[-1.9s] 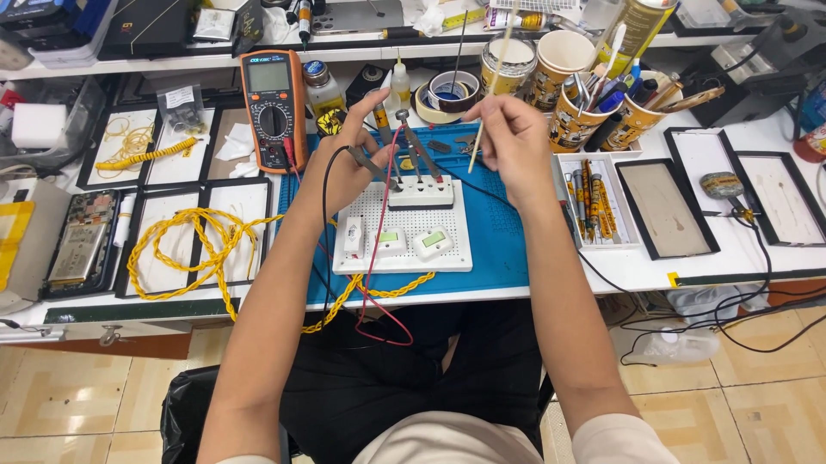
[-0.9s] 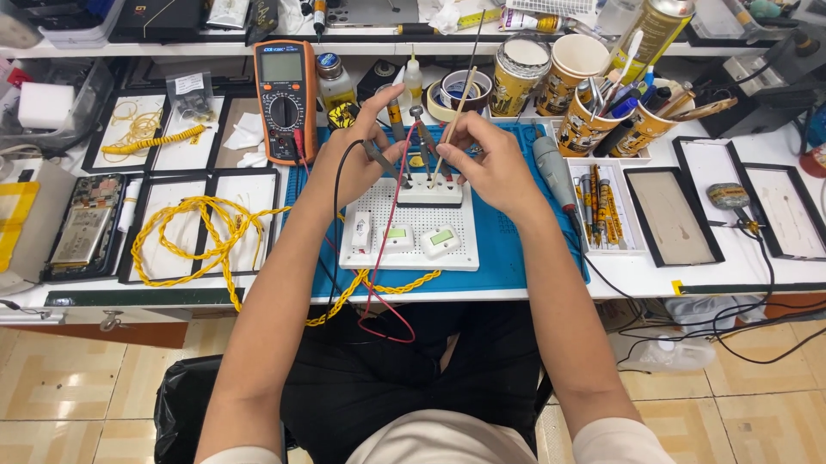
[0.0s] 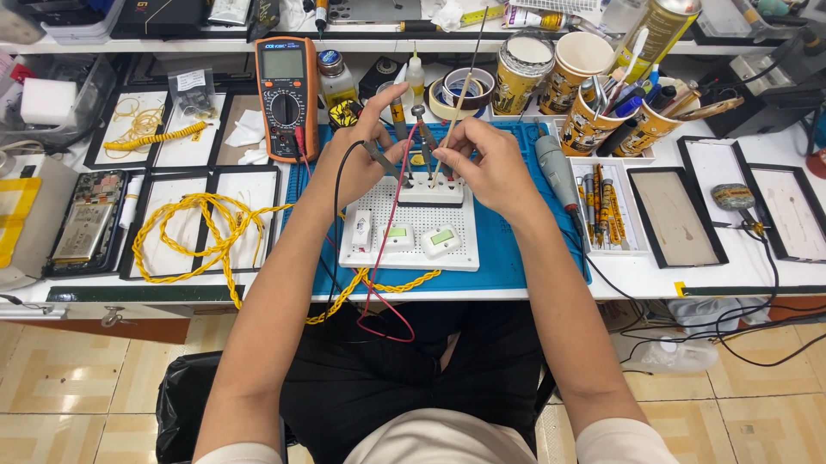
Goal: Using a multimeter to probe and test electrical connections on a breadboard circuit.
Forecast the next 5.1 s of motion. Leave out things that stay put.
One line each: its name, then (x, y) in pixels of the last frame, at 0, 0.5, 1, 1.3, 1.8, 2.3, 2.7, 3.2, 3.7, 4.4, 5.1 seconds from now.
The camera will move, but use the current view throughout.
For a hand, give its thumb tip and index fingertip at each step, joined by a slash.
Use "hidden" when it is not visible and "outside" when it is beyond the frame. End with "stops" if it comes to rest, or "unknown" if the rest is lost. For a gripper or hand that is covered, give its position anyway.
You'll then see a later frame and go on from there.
thin wooden stick: (453, 124) (465, 127) (396, 59) (373, 78) (363, 116) (360, 122) (357, 124) (352, 133) (365, 130) (373, 138) (376, 127)
left hand: (404, 147)/(399, 83) (400, 134)/(386, 71) (375, 116)/(378, 91) (368, 128)/(368, 121) (368, 147)/(361, 143) (374, 159)/(367, 159) (375, 159)/(368, 162) (382, 170)/(382, 174) (384, 166)/(394, 160) (388, 172)/(386, 172) (387, 170)/(389, 174)
right hand: (436, 153)/(448, 153) (453, 135)/(456, 137) (383, 83)/(391, 74) (402, 81)/(396, 68) (435, 89)/(430, 77) (423, 102)/(417, 88) (422, 104)/(414, 88) (424, 104)/(416, 90) (424, 105)/(416, 91) (422, 107)/(412, 93) (420, 105)/(409, 93)

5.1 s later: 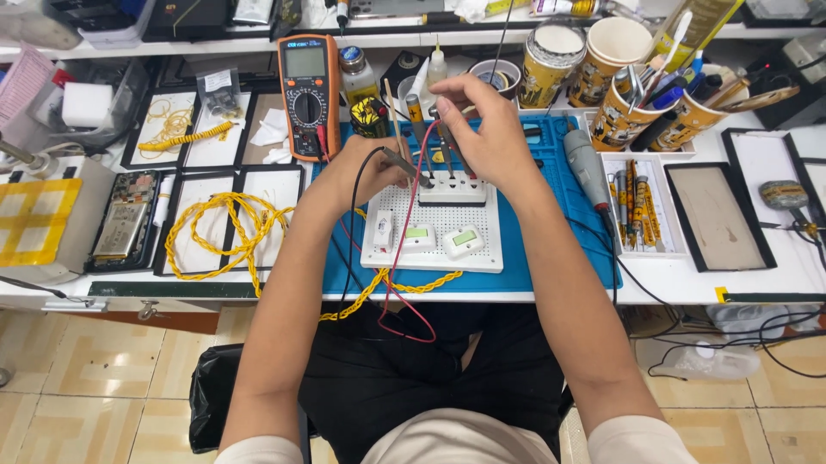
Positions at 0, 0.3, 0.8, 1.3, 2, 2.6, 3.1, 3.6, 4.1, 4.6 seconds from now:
thin wooden stick: (395, 126) (401, 122) (429, 111) (350, 109) (387, 127) (401, 135) (413, 143) (411, 141) (410, 140) (366, 112)
left hand: (407, 169)/(408, 174) (414, 168)/(407, 174) (397, 130)/(407, 121) (375, 112)/(382, 100) (396, 146)/(386, 122) (399, 156)/(404, 143) (403, 165)/(411, 155) (417, 153)/(416, 135) (418, 154)/(416, 150) (383, 120)/(371, 118)
right hand: (439, 103)/(428, 91) (437, 96)/(429, 82) (455, 84)/(447, 68) (426, 108)/(414, 103) (431, 109)/(414, 118) (430, 110)/(415, 119) (427, 112)/(412, 122) (443, 97)/(425, 107) (438, 101)/(421, 109) (433, 104)/(416, 115)

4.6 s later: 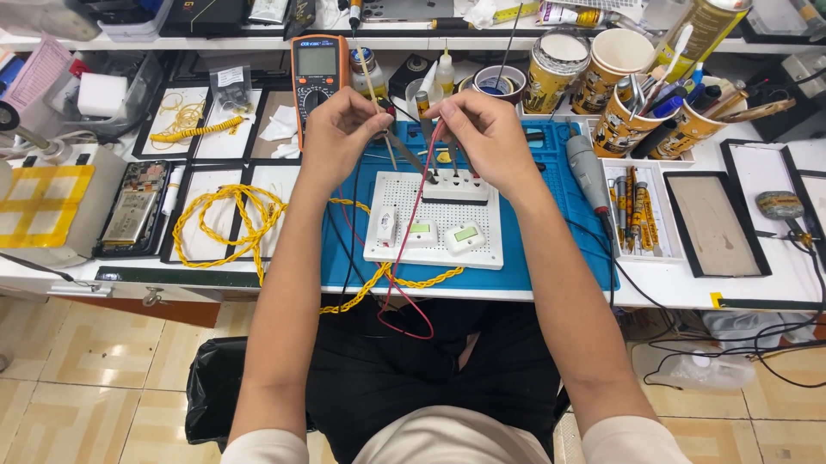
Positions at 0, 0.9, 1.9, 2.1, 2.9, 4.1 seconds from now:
thin wooden stick: (377, 108) (392, 124) (393, 126) (391, 125) (392, 132) (398, 138)
test probe with red lead: (460, 146) (459, 148) (464, 150) (463, 148) (463, 147) (504, 118)
left hand: (393, 117)/(382, 115) (402, 133)/(391, 129) (400, 144)/(400, 138) (398, 144)/(395, 135) (403, 145)/(396, 142) (442, 119)/(444, 86)
right hand: (443, 102)/(426, 113) (443, 103)/(426, 113) (451, 100)/(435, 109) (451, 100)/(436, 110) (449, 101)/(435, 110) (495, 120)/(493, 116)

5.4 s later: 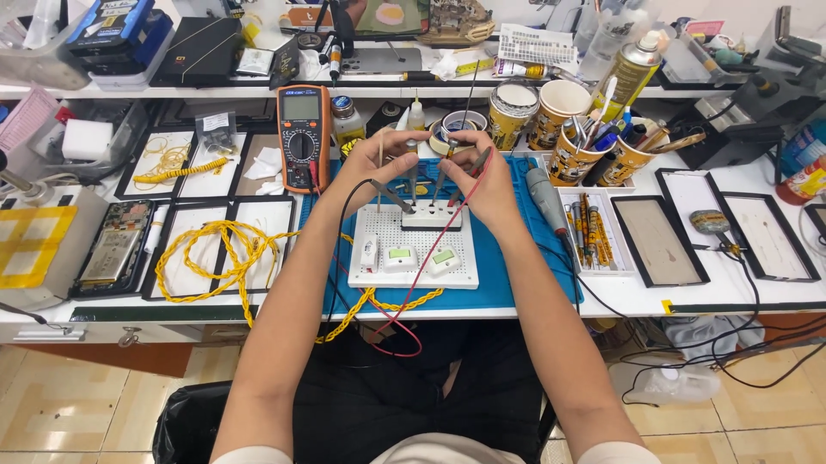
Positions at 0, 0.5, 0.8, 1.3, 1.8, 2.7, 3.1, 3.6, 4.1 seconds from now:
left hand: (420, 157)/(425, 132) (418, 160)/(413, 121) (421, 154)/(409, 112) (425, 157)/(423, 127) (421, 151)/(424, 131) (429, 164)/(429, 141) (429, 163)/(429, 139) (427, 157)/(433, 139) (421, 160)/(430, 146)
right hand: (437, 168)/(442, 137) (429, 176)/(448, 133) (428, 175)/(444, 137) (425, 175)/(432, 163) (425, 178)/(431, 162) (424, 184)/(433, 144) (428, 179)/(439, 138) (435, 171)/(446, 132) (437, 165)/(443, 135)

